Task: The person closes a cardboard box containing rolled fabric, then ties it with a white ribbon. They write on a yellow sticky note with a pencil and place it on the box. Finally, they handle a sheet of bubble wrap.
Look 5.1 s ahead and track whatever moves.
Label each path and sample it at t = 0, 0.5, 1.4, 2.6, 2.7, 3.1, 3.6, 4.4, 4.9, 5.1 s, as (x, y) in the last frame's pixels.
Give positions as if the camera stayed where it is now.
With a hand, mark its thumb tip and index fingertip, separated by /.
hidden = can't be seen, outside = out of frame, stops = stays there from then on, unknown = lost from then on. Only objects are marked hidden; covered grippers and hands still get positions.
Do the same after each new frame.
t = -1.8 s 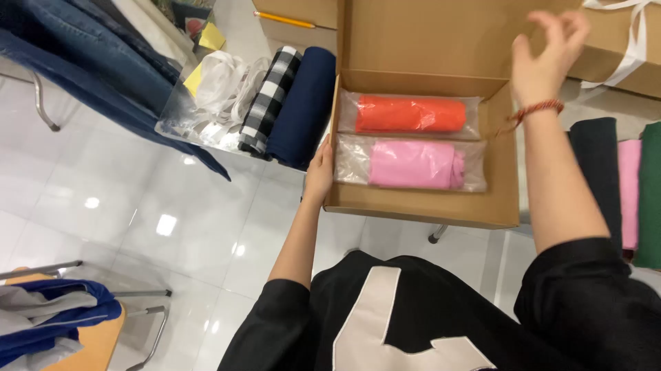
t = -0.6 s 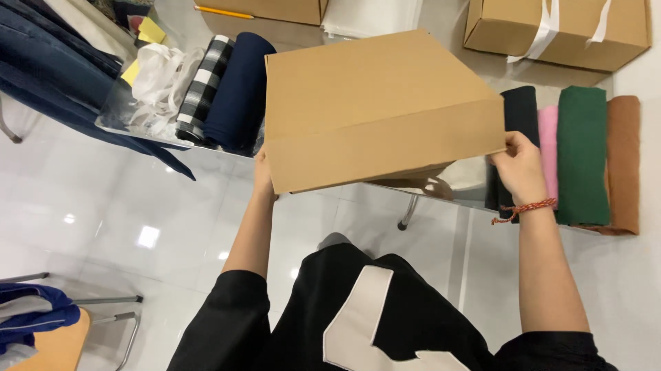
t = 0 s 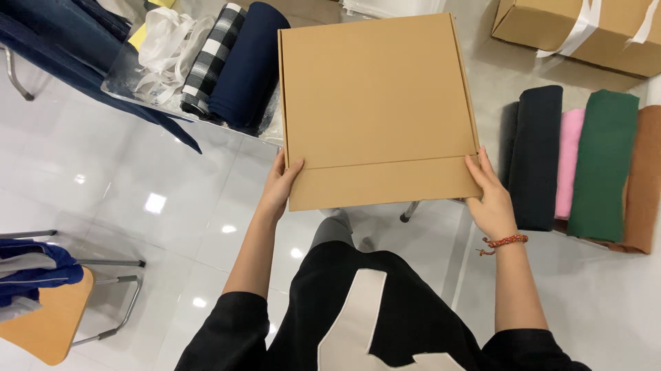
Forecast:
brown cardboard box: (377, 108) (376, 109) (394, 21) (379, 86) (365, 96) stops
white ribbon: (162, 36) (162, 36) (162, 36) (162, 36) (162, 36) (162, 36) (165, 36) (86, 105) (250, 256) (282, 273)
left hand: (305, 157)/(288, 142) (305, 154)/(287, 140) (224, 12)/outside (283, 128)/(282, 116) (277, 125)/(276, 113) (181, 90)/(183, 83) (172, 56)/(156, 45) (35, 84)/(55, 92) (231, 263)/(241, 257) (271, 276)/(273, 267)
right hand: (473, 200)/(466, 157) (463, 148)/(474, 132) (593, 17)/outside (397, 131)/(409, 111) (337, 155)/(345, 125) (283, 130)/(295, 99) (279, 77)/(288, 61) (290, 90)/(286, 83) (258, 208)/(235, 228) (269, 260)/(270, 263)

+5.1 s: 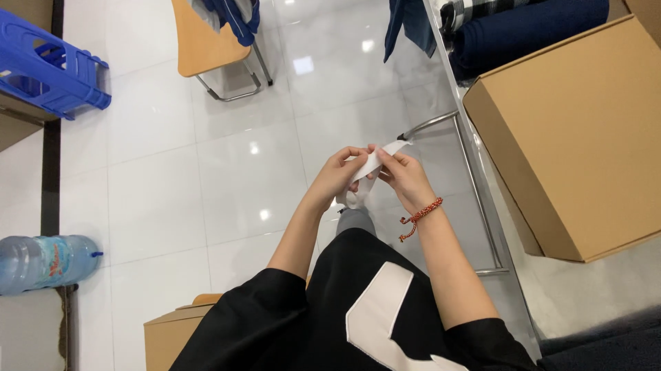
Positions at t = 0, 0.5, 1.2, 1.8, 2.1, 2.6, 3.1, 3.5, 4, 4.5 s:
white ribbon: (367, 168) (381, 171) (326, 138) (346, 131) (353, 126) (359, 138) (359, 132) (364, 126) (369, 128) (352, 123)
left hand: (367, 157)/(371, 156) (372, 181)/(373, 189) (316, 138)/(315, 131) (334, 119)/(339, 121) (328, 112)/(330, 116) (353, 123)/(347, 121) (346, 124)/(348, 124) (359, 130)/(350, 135) (341, 128)/(337, 128) (282, 65)/(300, 62)
right hand: (375, 150)/(369, 154) (433, 166)/(418, 176) (443, 182)/(429, 178) (358, 142)/(354, 148) (369, 151)/(368, 161) (368, 145)/(370, 154) (362, 140)/(358, 154) (373, 131)/(366, 143) (413, 141)/(404, 150) (421, 181)/(422, 176)

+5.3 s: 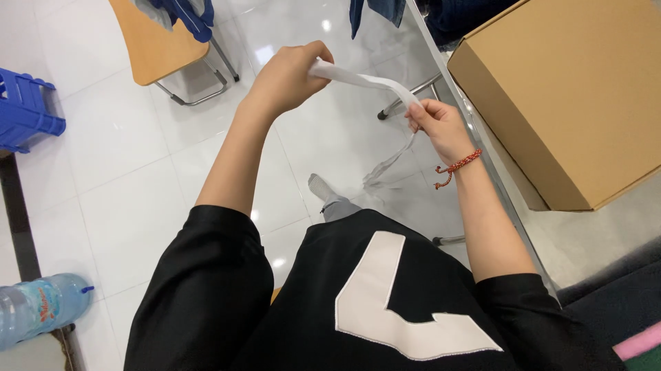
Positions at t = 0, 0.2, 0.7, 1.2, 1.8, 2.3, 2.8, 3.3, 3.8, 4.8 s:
brown cardboard box: (565, 103) (565, 103) (565, 103) (565, 103) (565, 103) (565, 103) (565, 103) (565, 103) (565, 103) outside
white ribbon: (370, 81) (365, 87) (382, 114) (382, 106) (395, 114) (445, 140) (532, 184) (539, 159) (597, 99) (589, 102)
left hand: (324, 77)/(325, 72) (317, 81)/(340, 60) (368, 97)/(364, 82) (379, 77)/(386, 67) (386, 103)/(392, 90) (381, 115)/(371, 118) (441, 84)/(422, 80) (442, 44)/(429, 47) outside (515, 20)/(510, 25)
right hand: (410, 105)/(412, 122) (400, 117)/(397, 126) (401, 121)/(397, 121) (386, 132)/(380, 127) (422, 99)/(400, 101) (512, 160)/(515, 171) (644, 287)/(642, 298) outside outside outside/(653, 195)

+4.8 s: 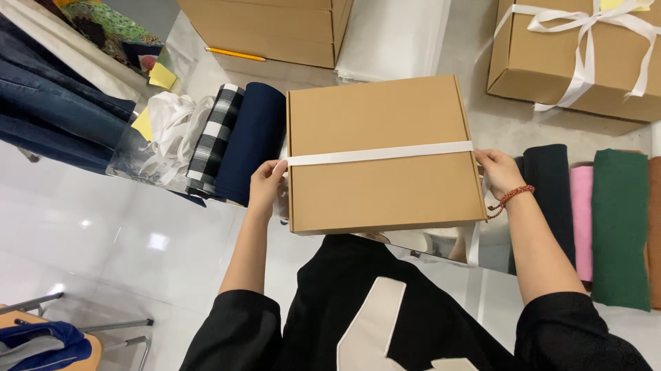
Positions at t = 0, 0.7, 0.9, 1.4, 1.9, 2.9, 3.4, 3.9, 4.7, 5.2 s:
brown cardboard box: (380, 155) (386, 166) (388, 172) (403, 198) (420, 112) (427, 117) stops
white ribbon: (380, 154) (385, 163) (387, 168) (395, 160) (290, 179) (331, 195) (389, 179) (394, 179) (389, 190) (382, 193)
left hand: (285, 164)/(286, 165) (292, 172)/(293, 176) (292, 176)/(293, 179) (277, 170)/(274, 177) (283, 120)/(278, 128) (314, 161)/(319, 160) (390, 173)/(387, 177) (398, 180)/(392, 188) (387, 204)/(393, 187) (384, 202)/(390, 189)
right hand: (474, 149)/(473, 154) (473, 166)/(472, 169) (475, 173)/(475, 176) (500, 192)/(493, 181) (520, 140)/(524, 147) (460, 177)/(457, 181) (400, 172)/(397, 179) (397, 171)/(395, 177) (391, 206)/(397, 191) (390, 204)/(388, 191)

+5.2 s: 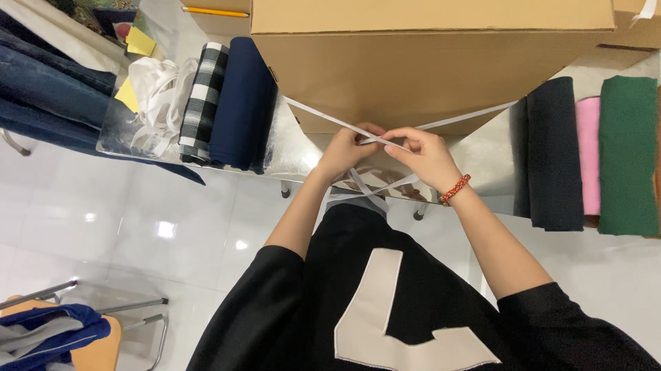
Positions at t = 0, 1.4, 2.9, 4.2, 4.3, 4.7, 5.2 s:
white ribbon: (380, 139) (392, 134) (404, 108) (399, 109) (401, 101) (406, 112) (407, 109)
left hand: (382, 149)/(388, 135) (377, 140)/(383, 141) outside (434, 10)/(428, 38) (403, 143)/(395, 148) (430, 89)/(407, 105) outside
right hand: (389, 150)/(385, 137) (419, 148)/(412, 147) (404, 124)/(406, 128) (400, 118)/(400, 119) (399, 118)/(401, 119) (403, 122)/(404, 123) (415, 123)/(405, 134)

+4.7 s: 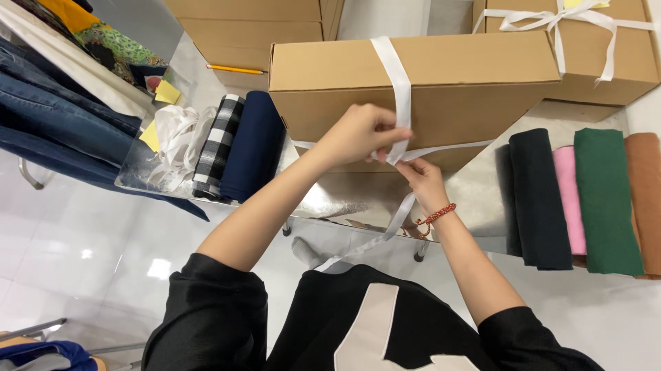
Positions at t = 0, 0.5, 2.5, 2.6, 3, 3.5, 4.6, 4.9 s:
brown cardboard box: (408, 98) (408, 98) hidden (415, 136) (351, 214) (375, 188) (395, 147) (395, 147)
white ribbon: (396, 155) (395, 152) (373, 158) (358, 176) (399, 131) (359, 144) (394, 147) (394, 147)
left hand: (412, 135)/(393, 149) (408, 49)/(377, 59) unknown
right hand: (395, 164)/(396, 165) (403, 165)/(395, 174) (434, 174)/(431, 164) (432, 163)/(432, 153) (435, 72)/(427, 70) (429, 28)/(413, 23) (396, 250)/(384, 243) (394, 267)/(383, 261)

